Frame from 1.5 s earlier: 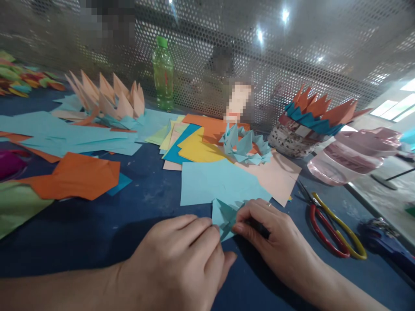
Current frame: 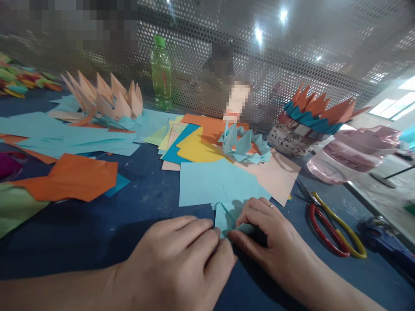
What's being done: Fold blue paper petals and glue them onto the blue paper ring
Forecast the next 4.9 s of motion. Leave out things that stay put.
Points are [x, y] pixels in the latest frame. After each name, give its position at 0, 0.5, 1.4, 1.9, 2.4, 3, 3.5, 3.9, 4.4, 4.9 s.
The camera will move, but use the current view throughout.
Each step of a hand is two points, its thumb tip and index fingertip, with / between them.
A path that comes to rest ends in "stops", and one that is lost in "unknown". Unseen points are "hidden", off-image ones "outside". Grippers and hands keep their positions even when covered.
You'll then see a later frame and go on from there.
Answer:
folded light blue paper petal: [227, 221] [226, 220] [229, 221] [231, 220] [233, 227] [247, 259] [249, 249] [236, 226] [231, 213] [233, 216]
left hand: [227, 252]/[230, 253] [230, 258]/[232, 251] [233, 262]/[229, 261] [234, 263]/[231, 260] [235, 268]/[228, 265] [233, 263]/[235, 256] [231, 275]/[236, 264] [225, 247]/[231, 242] [216, 236]/[234, 233] [222, 224]/[233, 221]
right hand: [234, 229]/[243, 238] [234, 228]/[244, 237] [246, 223]/[248, 223] [249, 219]/[241, 206] [242, 219]/[242, 215] [253, 222]/[240, 217] [270, 275]/[248, 287] [256, 229]/[242, 230] [246, 233]/[238, 241] [243, 230]/[249, 239]

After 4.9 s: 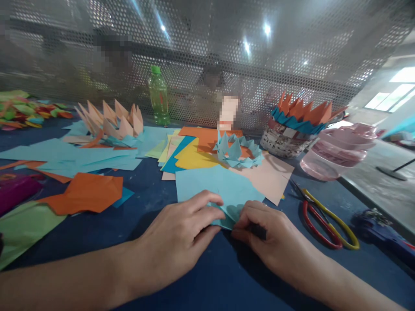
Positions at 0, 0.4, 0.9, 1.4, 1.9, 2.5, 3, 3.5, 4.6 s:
left hand: [216, 224]/[227, 221] [221, 231]/[232, 230] [225, 232]/[230, 228] [218, 216]/[212, 227] [219, 214]/[213, 225] [215, 211]/[225, 213] [219, 235]/[229, 227] [208, 233]/[230, 227] [219, 233]/[230, 226]
right hand: [238, 230]/[243, 237] [236, 231]/[236, 228] [237, 231]/[242, 237] [242, 222]/[243, 231] [236, 222]/[241, 229] [241, 223]/[239, 220] [247, 223]/[241, 220] [244, 225]/[242, 231] [238, 223]/[244, 230]

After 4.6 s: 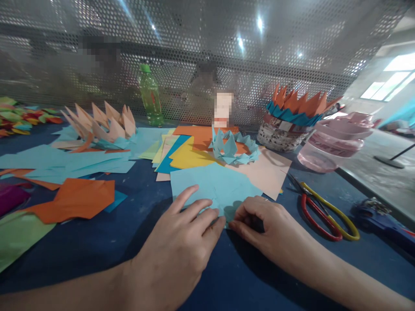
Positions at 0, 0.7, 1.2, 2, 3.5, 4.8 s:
folded light blue paper petal: [227, 216] [227, 217] [225, 216] [220, 216] [224, 216] [218, 216]
left hand: [215, 233]/[227, 225] [220, 234]/[227, 225] [215, 232]/[222, 225] [218, 247]/[226, 234] [217, 218]/[228, 200] [229, 224]/[224, 198]
right hand: [235, 221]/[241, 228] [238, 223]/[238, 218] [230, 223]/[235, 217] [237, 222]/[227, 223] [236, 222]/[230, 230] [227, 235]/[233, 235]

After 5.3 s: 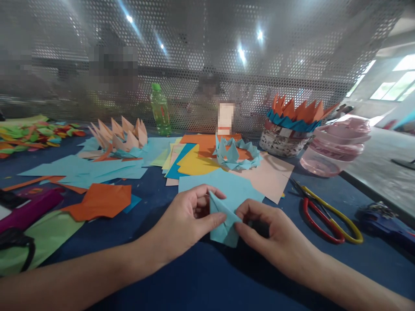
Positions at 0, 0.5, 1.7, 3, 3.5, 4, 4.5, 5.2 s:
folded light blue paper petal: [224, 221] [234, 225] [233, 220] stops
left hand: [230, 215]/[226, 201] [223, 227]/[236, 220] [221, 236]/[233, 233] [229, 216]/[229, 227] [226, 219]/[225, 226] [225, 219]/[225, 225] [225, 218]/[238, 215] [208, 240]/[224, 245]
right hand: [236, 225]/[239, 231] [238, 214]/[238, 216] [248, 227]/[242, 231] [249, 220]/[252, 228] [243, 218]/[252, 224] [242, 222]/[249, 223] [245, 222]/[247, 219] [244, 222]/[247, 219]

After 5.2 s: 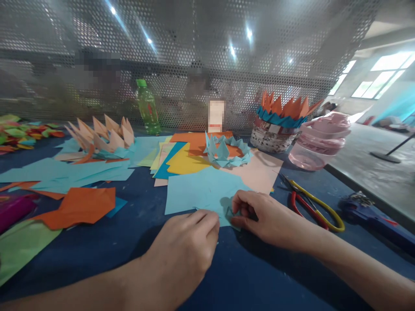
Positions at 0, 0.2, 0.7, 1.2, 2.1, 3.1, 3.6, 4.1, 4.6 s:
left hand: [198, 241]/[214, 244] [200, 239]/[214, 242] [202, 236]/[212, 241] [199, 243]/[221, 233] [208, 243]/[221, 232] [218, 253]/[234, 240] [211, 249]/[226, 241] [209, 254]/[230, 249] [209, 250]/[230, 250]
right hand: [234, 220]/[237, 217] [223, 221]/[236, 214] [234, 221]/[229, 207] [225, 218]/[228, 207] [230, 214]/[221, 206] [239, 218]/[228, 223] [243, 227]/[230, 235] [234, 228]/[235, 229] [233, 222]/[237, 224]

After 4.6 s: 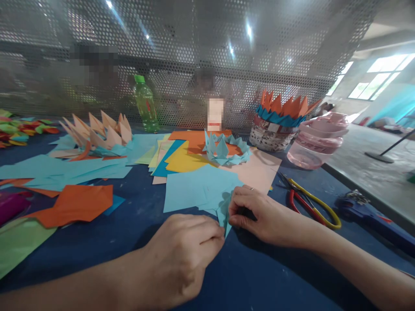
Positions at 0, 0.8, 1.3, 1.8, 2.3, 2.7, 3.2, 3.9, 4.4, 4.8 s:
left hand: [208, 247]/[229, 247] [210, 242]/[231, 242] [207, 244]/[230, 240] [208, 244]/[225, 249] [208, 246]/[222, 253] [208, 246]/[222, 253] [207, 253]/[224, 262] [209, 251]/[229, 256] [211, 248]/[224, 260] [218, 250]/[231, 253]
right hand: [232, 219]/[236, 221] [230, 218]/[235, 220] [233, 219]/[236, 222] [231, 217]/[234, 211] [234, 212]/[234, 212] [225, 222]/[232, 211] [227, 211]/[231, 208] [226, 199]/[231, 195] [233, 185]/[231, 187] [227, 198]/[234, 200]

